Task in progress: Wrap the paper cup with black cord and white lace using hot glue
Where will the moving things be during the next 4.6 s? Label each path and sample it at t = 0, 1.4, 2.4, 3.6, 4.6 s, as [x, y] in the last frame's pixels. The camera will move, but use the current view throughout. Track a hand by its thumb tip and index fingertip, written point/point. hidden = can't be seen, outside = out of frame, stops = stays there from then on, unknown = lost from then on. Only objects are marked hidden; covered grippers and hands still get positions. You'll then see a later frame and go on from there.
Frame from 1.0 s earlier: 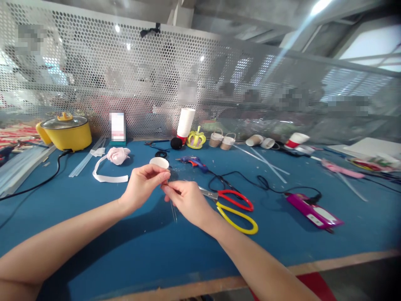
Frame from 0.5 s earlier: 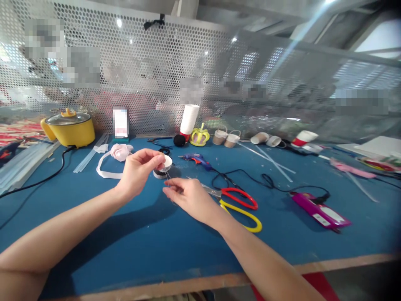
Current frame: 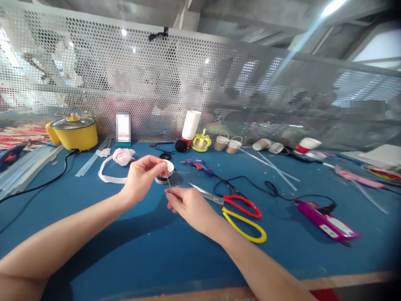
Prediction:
thin silvery wire strand: [169, 184] [163, 176] [160, 175] [161, 179] [161, 179]
left hand: [167, 163]/[165, 166] [154, 147]/[148, 150] [148, 141]/[143, 146] [150, 145]/[145, 147] [149, 146]/[145, 148]

